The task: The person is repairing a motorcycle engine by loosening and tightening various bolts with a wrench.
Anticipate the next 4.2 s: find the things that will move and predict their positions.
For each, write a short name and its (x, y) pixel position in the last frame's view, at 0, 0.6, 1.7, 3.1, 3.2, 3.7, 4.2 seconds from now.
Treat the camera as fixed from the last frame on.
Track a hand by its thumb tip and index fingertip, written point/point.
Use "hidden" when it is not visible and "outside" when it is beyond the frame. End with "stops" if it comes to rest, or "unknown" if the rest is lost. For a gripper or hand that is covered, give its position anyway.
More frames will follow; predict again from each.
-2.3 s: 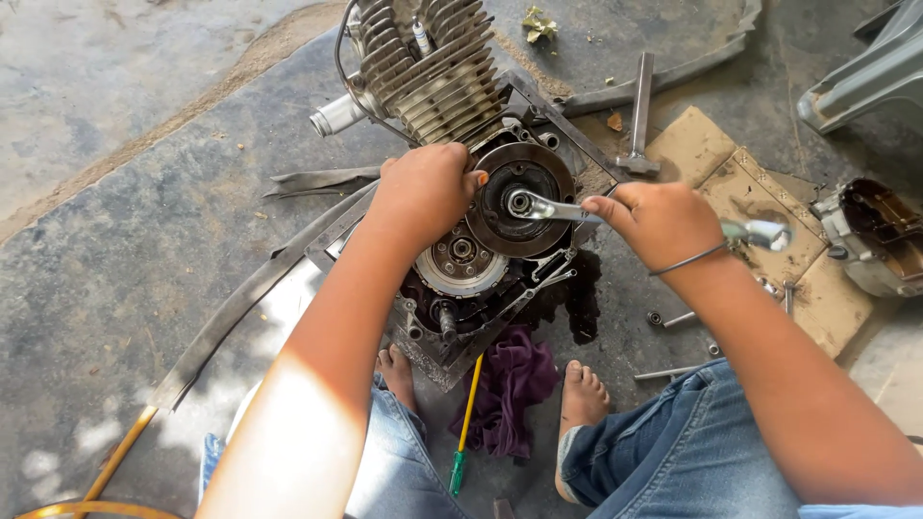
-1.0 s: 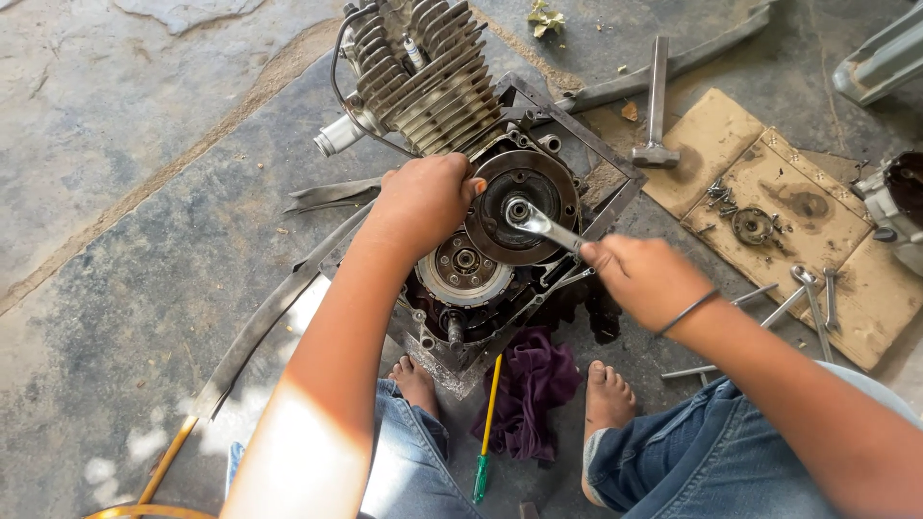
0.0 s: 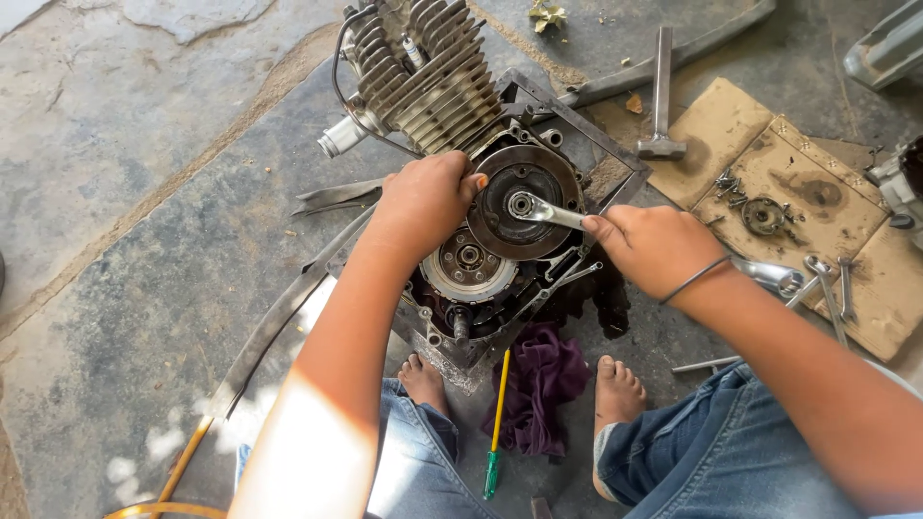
long silver ring wrench: (652, 239) (654, 245) (612, 225) stops
left hand: (482, 178)/(460, 181) (489, 179)/(467, 179) (488, 162)/(480, 155) stops
right hand: (589, 218)/(619, 236) (592, 242)/(624, 236) (586, 221)/(619, 234) (595, 222)/(627, 236) stops

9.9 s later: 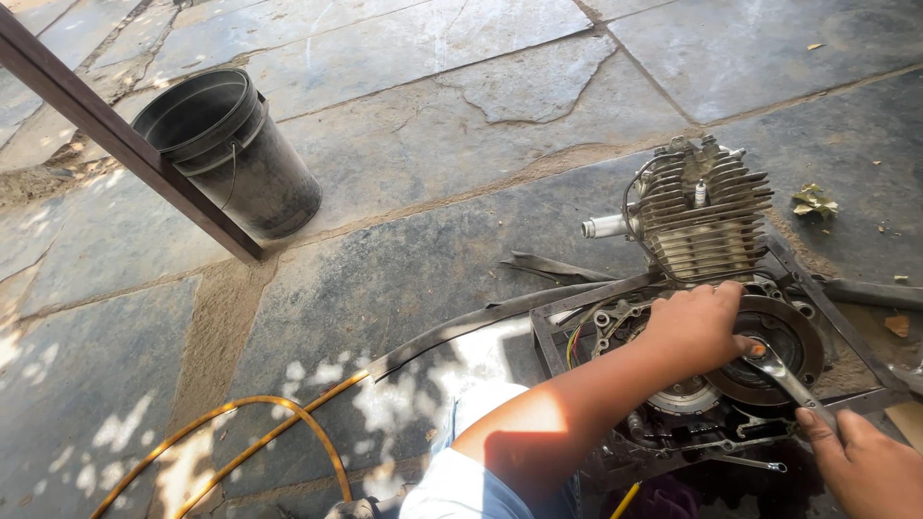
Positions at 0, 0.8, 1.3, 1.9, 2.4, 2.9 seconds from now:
long silver ring wrench: (829, 422) (871, 468) (845, 463) (852, 470) (817, 453) (794, 447)
right hand: (805, 415)/(839, 450) (915, 422)/(884, 464) (900, 413)/(848, 467) (914, 408)/(848, 447) (836, 432)/(808, 475) (816, 419)/(786, 483)

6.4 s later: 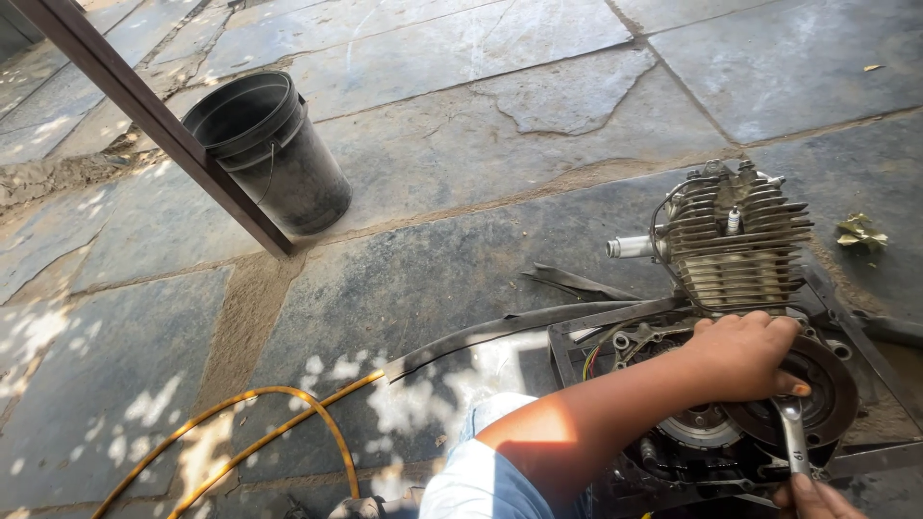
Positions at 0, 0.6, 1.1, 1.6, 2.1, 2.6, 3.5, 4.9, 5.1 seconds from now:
long silver ring wrench: (799, 464) (805, 473) (814, 475) (816, 485) (838, 490) (873, 499) outside (746, 505) (755, 516)
left hand: (809, 400)/(793, 335) (815, 401)/(801, 335) (819, 395)/(806, 332) (830, 396)/(817, 339) (686, 368)/(675, 316) (691, 372)/(687, 319) (761, 367)/(760, 322) (739, 367)/(721, 348) (744, 369)/(723, 346)
right hand: (796, 472)/(784, 490) (811, 504)/(840, 494) (821, 509)/(843, 487) (783, 518)/(804, 494) (770, 514)/(757, 485) (848, 495)/(856, 488) (795, 478)/(788, 510) (769, 446)/(746, 480) (773, 469)/(743, 504)

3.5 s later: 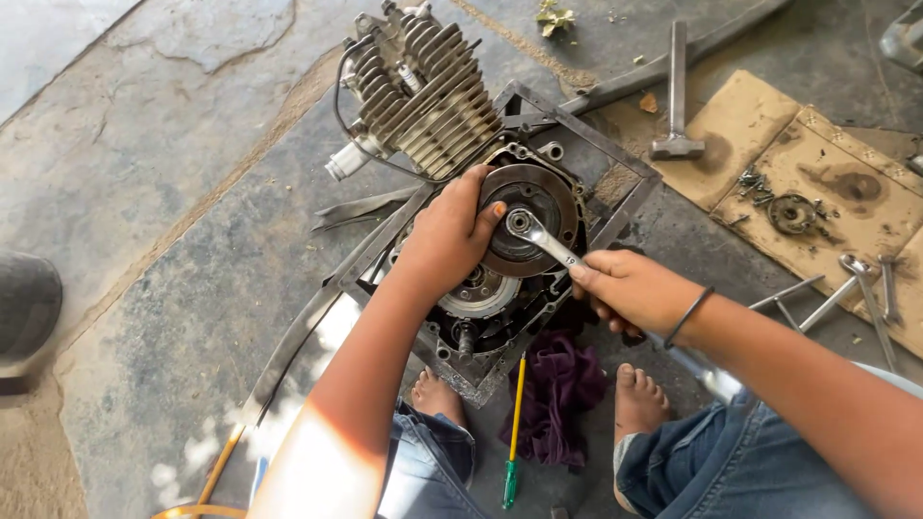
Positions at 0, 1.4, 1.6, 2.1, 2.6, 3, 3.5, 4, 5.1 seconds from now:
long silver ring wrench: (623, 301) (551, 320) (563, 323) (621, 268) (674, 223) (670, 219) (658, 260) (664, 227) (634, 284)
left hand: (500, 207)/(484, 166) (493, 215)/(476, 205) (496, 215)/(476, 203) (493, 212)/(475, 194) (497, 201)/(476, 196) (505, 191)/(487, 174) (507, 190)/(479, 196) (500, 199)/(474, 208) (517, 186)/(481, 206)
right hand: (570, 276)/(579, 303) (546, 264)/(544, 301) (558, 279)/(552, 319) (577, 244)/(598, 276) (582, 225)/(612, 223) (576, 225)/(620, 220) (571, 268)/(612, 252) (568, 245)/(611, 234) (577, 262)/(603, 275)

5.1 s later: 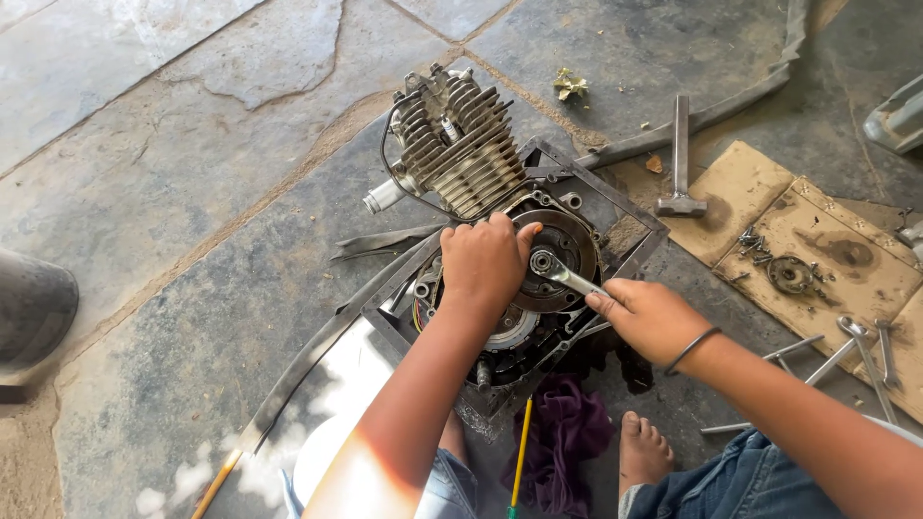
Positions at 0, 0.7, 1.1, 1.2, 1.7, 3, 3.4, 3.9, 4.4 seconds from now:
long silver ring wrench: (643, 323) (628, 307) (641, 300) (645, 292) (641, 301) (621, 303) (602, 317) (603, 332) (606, 336)
left hand: (538, 226)/(503, 242) (539, 225)/(502, 234) (561, 248)/(519, 196) (565, 258)/(531, 198) (560, 256)/(523, 191) (557, 256)/(521, 202) stops
right hand: (590, 300)/(613, 313) (596, 297)/(612, 302) (614, 289)/(625, 302) (621, 276)/(629, 293) (615, 291)/(630, 294) (602, 299)/(611, 313) (578, 322)/(590, 323) (580, 330)/(582, 332) (600, 327)/(586, 352)

